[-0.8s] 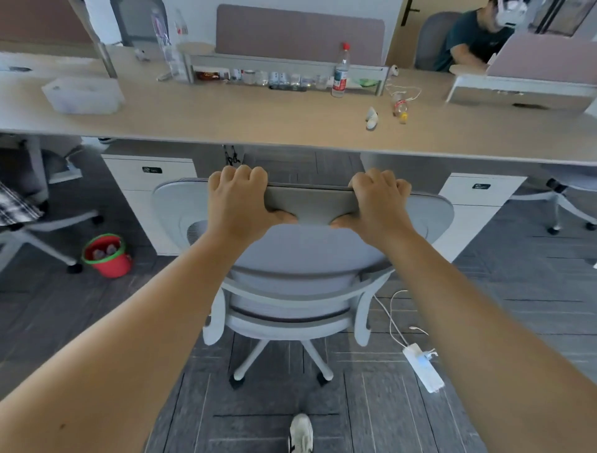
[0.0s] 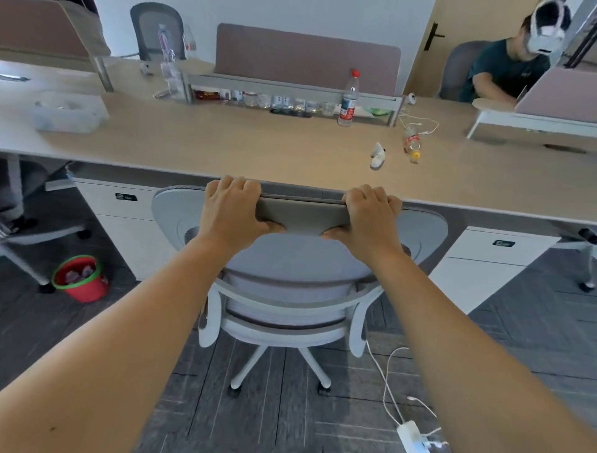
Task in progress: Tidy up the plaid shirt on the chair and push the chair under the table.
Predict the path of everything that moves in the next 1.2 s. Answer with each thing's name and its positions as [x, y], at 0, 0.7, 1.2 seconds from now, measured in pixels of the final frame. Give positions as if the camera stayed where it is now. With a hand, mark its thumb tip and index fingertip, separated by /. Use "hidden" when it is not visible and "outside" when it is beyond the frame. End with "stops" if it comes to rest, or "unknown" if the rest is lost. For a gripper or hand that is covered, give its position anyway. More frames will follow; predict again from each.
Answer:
gray office swivel chair: [293, 274] [282, 201] [290, 191]
left hand: [285, 222]/[253, 198] [276, 161]/[255, 143] [282, 155]/[261, 137]
right hand: [320, 226]/[342, 199] [305, 166]/[325, 149] [311, 157]/[328, 141]

